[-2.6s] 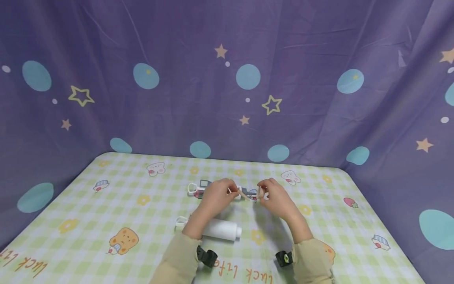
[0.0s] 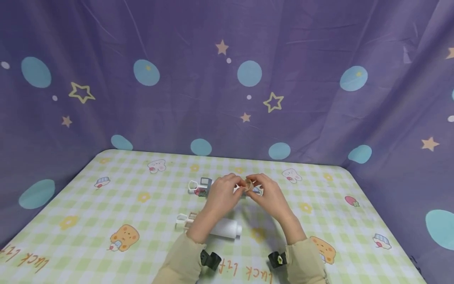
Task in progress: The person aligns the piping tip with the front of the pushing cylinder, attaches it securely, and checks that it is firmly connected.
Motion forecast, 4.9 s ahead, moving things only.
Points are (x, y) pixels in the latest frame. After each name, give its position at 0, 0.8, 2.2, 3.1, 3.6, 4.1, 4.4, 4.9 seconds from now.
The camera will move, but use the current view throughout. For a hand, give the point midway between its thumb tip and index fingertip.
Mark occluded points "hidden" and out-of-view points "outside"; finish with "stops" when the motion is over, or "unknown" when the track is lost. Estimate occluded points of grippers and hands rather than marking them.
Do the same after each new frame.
white piping cylinder with beige handle: (214, 227) (214, 227) (214, 212) (217, 188) stops
beige coupler ring: (249, 185) (254, 193) (251, 197) (249, 187) (251, 187) (252, 186) (250, 187) (248, 188)
metal piping tip: (249, 186) (257, 194) (256, 199) (255, 190) stops
left hand: (240, 187) (231, 210) (228, 215) (231, 188) stops
right hand: (241, 186) (247, 193) (246, 198) (243, 187) (244, 188) (245, 187) (243, 188) (242, 188)

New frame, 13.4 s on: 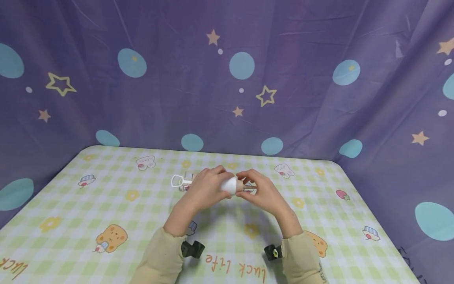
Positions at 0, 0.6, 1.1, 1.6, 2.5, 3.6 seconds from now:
white piping cylinder with beige handle: (211, 184) (211, 184) (212, 184) (211, 183) (213, 187) (213, 206)
beige coupler ring: (240, 185) (240, 185) (241, 185) (239, 185) (241, 188) (240, 207)
metal piping tip: (249, 187) (250, 187) (251, 187) (248, 186) (250, 188) (249, 207)
left hand: (228, 187) (228, 187) (229, 188) (227, 186) (229, 190) (228, 208)
right hand: (231, 186) (232, 185) (232, 184) (231, 186) (233, 188) (234, 208)

